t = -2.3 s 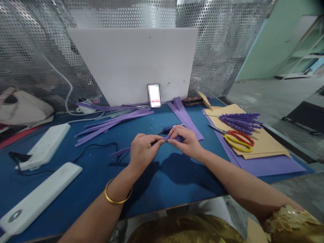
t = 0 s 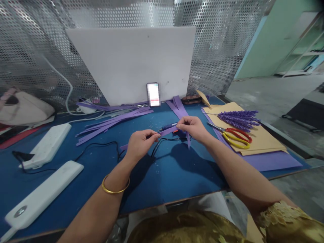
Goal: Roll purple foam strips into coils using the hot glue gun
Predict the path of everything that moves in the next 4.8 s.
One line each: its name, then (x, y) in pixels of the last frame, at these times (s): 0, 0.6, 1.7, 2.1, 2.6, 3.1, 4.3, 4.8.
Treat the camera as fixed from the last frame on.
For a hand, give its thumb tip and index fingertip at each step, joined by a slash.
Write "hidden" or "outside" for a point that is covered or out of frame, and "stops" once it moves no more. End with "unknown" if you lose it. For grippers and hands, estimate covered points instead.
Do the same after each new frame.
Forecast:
purple foam strip: (164, 132) (164, 132) (162, 139) (162, 140) (163, 140) (163, 139) (161, 131) (163, 130)
left hand: (158, 134)/(158, 139) (161, 134)/(159, 137) (162, 140)/(162, 144) (162, 140)/(163, 143) (164, 141)/(164, 143) (163, 139)/(162, 142) (157, 135)/(156, 140) (156, 135)/(155, 141)
right hand: (177, 125)/(180, 128) (175, 126)/(179, 128) (167, 137)/(170, 138) (167, 139)/(170, 140) (166, 140)/(170, 141) (167, 137)/(172, 140) (177, 126)/(180, 128) (182, 121)/(185, 124)

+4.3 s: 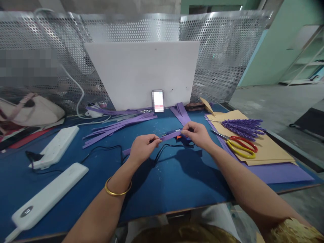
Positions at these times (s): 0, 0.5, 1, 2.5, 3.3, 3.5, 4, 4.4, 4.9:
purple foam strip: (165, 137) (167, 136) (170, 134) (159, 128) (152, 134) (149, 129) (156, 142) (154, 140) (158, 141)
blue hot glue gun: (181, 137) (181, 137) (181, 137) (181, 137) (181, 137) (181, 137) (175, 134) (177, 133) (185, 131)
left hand: (161, 141)/(160, 146) (160, 141)/(159, 147) (160, 140)/(155, 146) (152, 128)/(152, 133) (164, 135)/(161, 137) (160, 133)/(157, 135) (155, 131)/(153, 132) (155, 131)/(154, 132) (158, 134)/(158, 133)
right hand: (181, 132)/(184, 135) (186, 128)/(189, 131) (192, 123)/(195, 126) (184, 127)/(187, 131) (173, 143)/(176, 145) (170, 149)/(173, 148) (176, 135)/(181, 138) (181, 133)/(183, 137) (178, 135)/(179, 132)

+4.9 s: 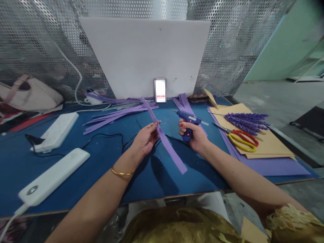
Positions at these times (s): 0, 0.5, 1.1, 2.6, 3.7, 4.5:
purple foam strip: (159, 130) (154, 125) (155, 128) (154, 127) (152, 125) (148, 124)
blue hot glue gun: (188, 121) (176, 134) (174, 136) (174, 137) stops
left hand: (159, 123)/(159, 122) (153, 120)/(154, 117) (154, 121)/(155, 118) (154, 120)/(154, 117) (151, 118)/(150, 116) (147, 117)/(147, 113)
right hand: (181, 124)/(181, 122) (172, 140)/(175, 141) (169, 142)/(178, 143) (168, 142)/(178, 143) stops

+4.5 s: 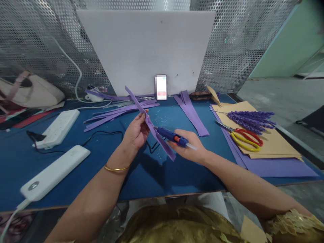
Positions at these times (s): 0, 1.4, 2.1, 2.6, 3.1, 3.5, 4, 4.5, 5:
purple foam strip: (148, 122) (147, 119) (146, 114) (141, 113) (161, 123) (154, 131) stops
blue hot glue gun: (172, 137) (183, 124) (181, 121) (178, 119) stops
left hand: (147, 114)/(147, 111) (146, 111)/(145, 109) (148, 111)/(145, 110) (158, 120)/(156, 117) (166, 128)/(162, 125) (165, 130)/(165, 131) (167, 133)/(166, 135) (168, 132)/(168, 132) (166, 130)/(167, 132)
right hand: (168, 142)/(178, 144) (178, 122)/(177, 127) (184, 117)/(189, 118) (172, 128)/(180, 129) (178, 125)/(182, 128) (176, 128)/(182, 131) (176, 127)/(183, 130) (174, 130)/(181, 133) (173, 132)/(177, 133)

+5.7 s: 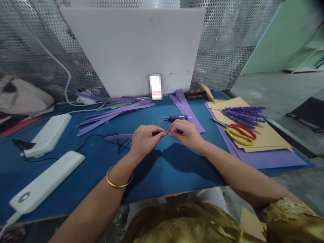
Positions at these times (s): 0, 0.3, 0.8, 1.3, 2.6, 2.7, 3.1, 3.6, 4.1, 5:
left hand: (165, 132)/(166, 133) (165, 132)/(165, 133) (162, 128)/(163, 132) (164, 129)/(163, 128) (162, 130)/(162, 133) (161, 131)/(162, 132) (160, 129)/(160, 132) (157, 129)/(158, 131) (158, 128)/(158, 131) (163, 132)/(162, 135)
right hand: (169, 133)/(172, 136) (168, 132)/(172, 134) (168, 133)/(173, 135) (169, 132)/(173, 135) (175, 123)/(177, 127) (176, 122)/(178, 126) (179, 119)/(181, 123) (183, 115)/(185, 120) (178, 121)/(180, 124) (170, 128)/(173, 132)

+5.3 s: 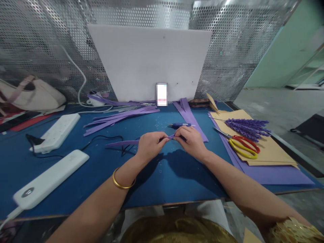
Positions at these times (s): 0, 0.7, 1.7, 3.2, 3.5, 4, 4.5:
purple foam strip: (154, 140) (155, 141) (154, 137) (161, 128) (161, 129) (164, 125) (168, 120)
left hand: (168, 138)/(168, 141) (168, 139)/(169, 140) (164, 135)/(163, 140) (157, 130)/(156, 135) (157, 130)/(155, 136) (153, 128)/(151, 134) (149, 125)/(147, 130)
right hand: (174, 136)/(177, 139) (173, 138)/(176, 140) (182, 129)/(183, 132) (191, 121)/(192, 125) (194, 120)/(195, 124) (200, 117)/(200, 120) (207, 114)/(206, 117)

